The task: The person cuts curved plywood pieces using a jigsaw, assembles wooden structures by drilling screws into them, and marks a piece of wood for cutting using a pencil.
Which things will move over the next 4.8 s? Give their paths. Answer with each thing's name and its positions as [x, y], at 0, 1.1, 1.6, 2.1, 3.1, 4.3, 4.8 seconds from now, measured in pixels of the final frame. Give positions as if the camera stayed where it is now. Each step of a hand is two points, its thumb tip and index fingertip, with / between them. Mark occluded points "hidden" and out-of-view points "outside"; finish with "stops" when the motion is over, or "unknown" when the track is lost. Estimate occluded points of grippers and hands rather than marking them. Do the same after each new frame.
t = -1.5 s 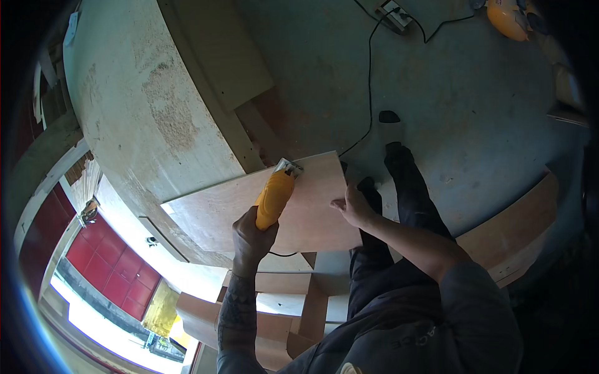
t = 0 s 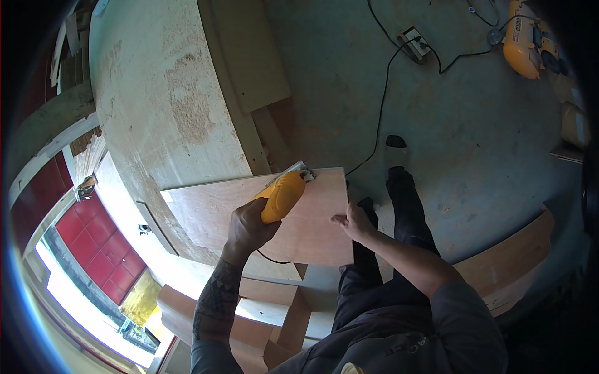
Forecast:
yellow jigsaw: [282, 194] [273, 197] [248, 233] [257, 279] [267, 274] hidden hidden
curved plywood piece: [314, 223] [314, 220] [328, 216] [387, 187] [259, 228] [296, 341] [326, 362]
left hand: [276, 215]/[272, 204] [269, 217]/[263, 207] [241, 249]/[242, 241] [257, 289]/[258, 282] [340, 296]/[343, 287] [375, 327]/[377, 321] [383, 349]/[387, 346]
right hand: [333, 217]/[345, 208] [335, 216]/[339, 196] [349, 206]/[350, 204] [451, 152]/[444, 152] [234, 176]/[254, 153] [262, 358]/[260, 344] [306, 370]/[310, 365]

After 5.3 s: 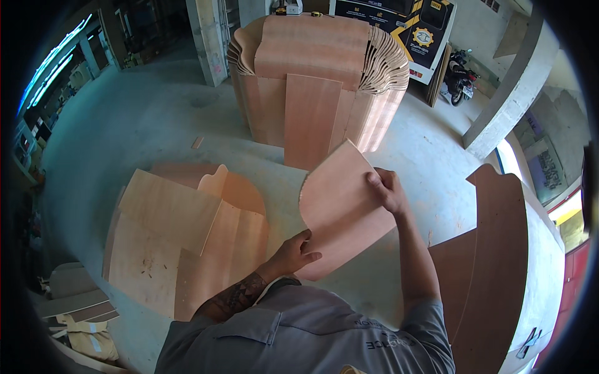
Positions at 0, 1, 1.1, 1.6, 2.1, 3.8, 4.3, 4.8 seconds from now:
curved plywood piece: [343, 208] [231, 72] [228, 67] [240, 55] [251, 52] [254, 55] [250, 52] [230, 19]
left hand: [322, 252]/[313, 229] [229, 77]/[226, 81] [225, 72]/[223, 76] [234, 58]/[232, 61] [246, 54]/[243, 57] [243, 34]/[243, 32] [240, 32]/[240, 31] [221, 24]/[229, 23]
right hand: [368, 173]/[372, 187] [312, 148]/[316, 150] [303, 134]/[307, 136] [271, 107]/[274, 111] [257, 89]/[255, 98] [258, 94]/[261, 97] [255, 90]/[258, 91] outside

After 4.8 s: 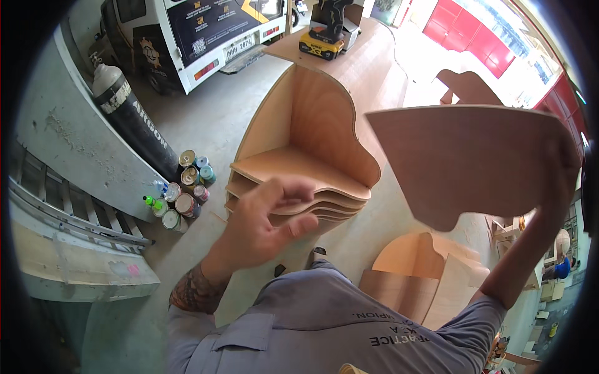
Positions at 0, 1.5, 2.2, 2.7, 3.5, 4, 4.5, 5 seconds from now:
curved plywood piece: [461, 161] [296, 174] [294, 174] [295, 173] stops
left hand: [318, 225]/[313, 191] [233, 179]/[230, 165] [230, 181]/[229, 167] [234, 176]/[229, 164] [239, 167]/[227, 151] [241, 171]/[230, 156] [226, 168]/[216, 155] [223, 166]/[215, 154]
right hand: [545, 141]/[541, 112] [360, 197]/[363, 198] [361, 200]/[367, 199] [363, 197]/[368, 196] [365, 197]/[369, 195] [368, 198]/[371, 197] [358, 202]/[365, 199] [358, 198]/[365, 193]

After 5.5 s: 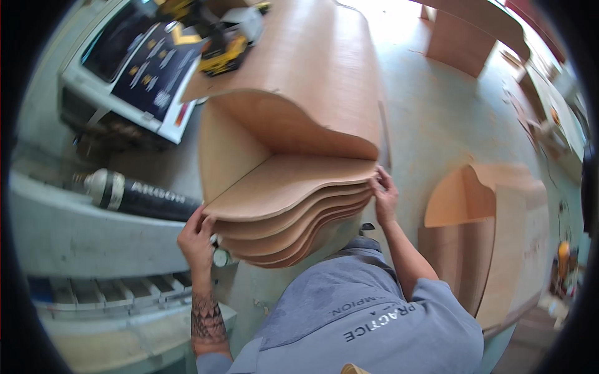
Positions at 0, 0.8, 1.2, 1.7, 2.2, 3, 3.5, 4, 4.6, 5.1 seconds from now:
curved plywood piece: [279, 185] [277, 179] [273, 180] [279, 179] [277, 184] [283, 169] [295, 154] [294, 161] [279, 167] [276, 169]
left hand: [212, 215]/[203, 206] [216, 191]/[211, 188] [219, 195]/[210, 189] [206, 204]/[199, 196] [200, 211]/[195, 205] [225, 185]/[222, 176] [229, 183]/[224, 173] [224, 186]/[222, 173] [219, 182]/[214, 167] [217, 177]/[215, 166]
right hand: [371, 179]/[379, 167] [364, 178]/[377, 160] [299, 191]/[282, 175] [327, 182]/[322, 168] [329, 183]/[319, 173] [354, 168]/[336, 157] [349, 159]/[366, 164] [358, 164]/[349, 155] [345, 168]/[333, 156] [341, 170]/[331, 160]

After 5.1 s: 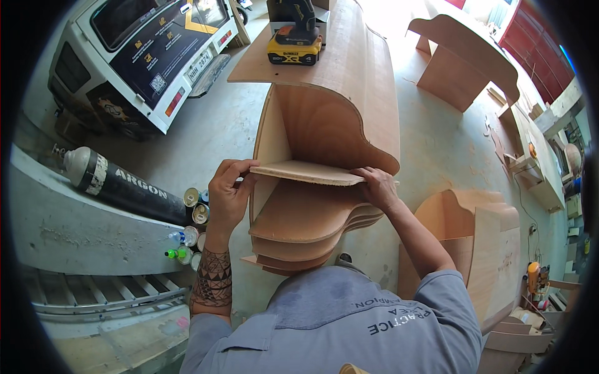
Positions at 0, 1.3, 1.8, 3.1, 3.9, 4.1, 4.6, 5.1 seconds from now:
curved plywood piece: [311, 174] [305, 176] [309, 174] [308, 170] [314, 171] [312, 172] [347, 169] [372, 175]
yellow and black cordless impact driver: [296, 32] [296, 32] [296, 32] [296, 32] [309, 35] [238, 38] [156, 181] [217, 196]
small dark screw: hidden hidden hidden outside [201, 36] [193, 53] [175, 103] [263, 167]
left hand: [255, 174]/[256, 161] [263, 24]/[264, 19] [267, 22]/[265, 20] outside outside outside [148, 188]/[170, 149] [215, 193]/[230, 191]
right hand: [363, 182]/[354, 172] [347, 182]/[343, 176] [349, 181]/[346, 178] [362, 178]/[354, 170] [368, 181]/[360, 172] [364, 179]/[356, 170] [370, 177]/[368, 171] [373, 179]/[373, 174]

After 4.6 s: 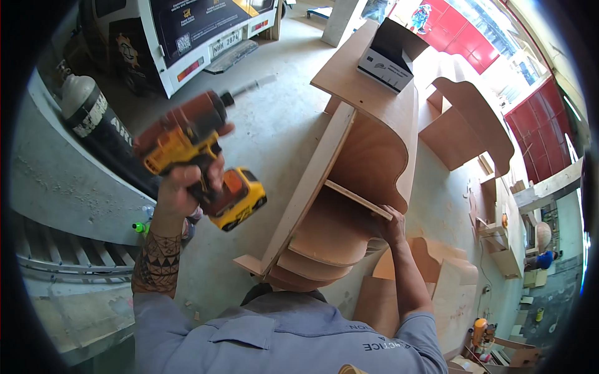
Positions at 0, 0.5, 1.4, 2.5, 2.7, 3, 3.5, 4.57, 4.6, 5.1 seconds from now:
yellow and black cordless impact driver: [198, 159] [240, 191] [247, 186] [248, 183] [250, 182] [252, 182] [256, 187] [193, 223] [193, 226] [200, 278]
small dark screw: [267, 80] [313, 183] [320, 185] [319, 189] [319, 190] [319, 189] [321, 191] hidden hidden hidden
left hand: [197, 167]/[226, 127] [248, 192]/[261, 193] [259, 193]/[269, 193] [256, 194]/[263, 193] [258, 195]/[265, 193] [264, 191]/[265, 195] [266, 197]/[270, 197] [199, 218]/[207, 213] [197, 222]/[204, 218] [203, 267]/[205, 264]
right hand: [378, 213]/[378, 207] [380, 216]/[382, 212] [383, 219]/[380, 211] [378, 222]/[377, 211] [378, 221]/[377, 211] [379, 220]/[377, 211] [377, 221]/[376, 211] [435, 146]/[437, 139] [439, 112]/[441, 104] [394, 55]/[388, 49]

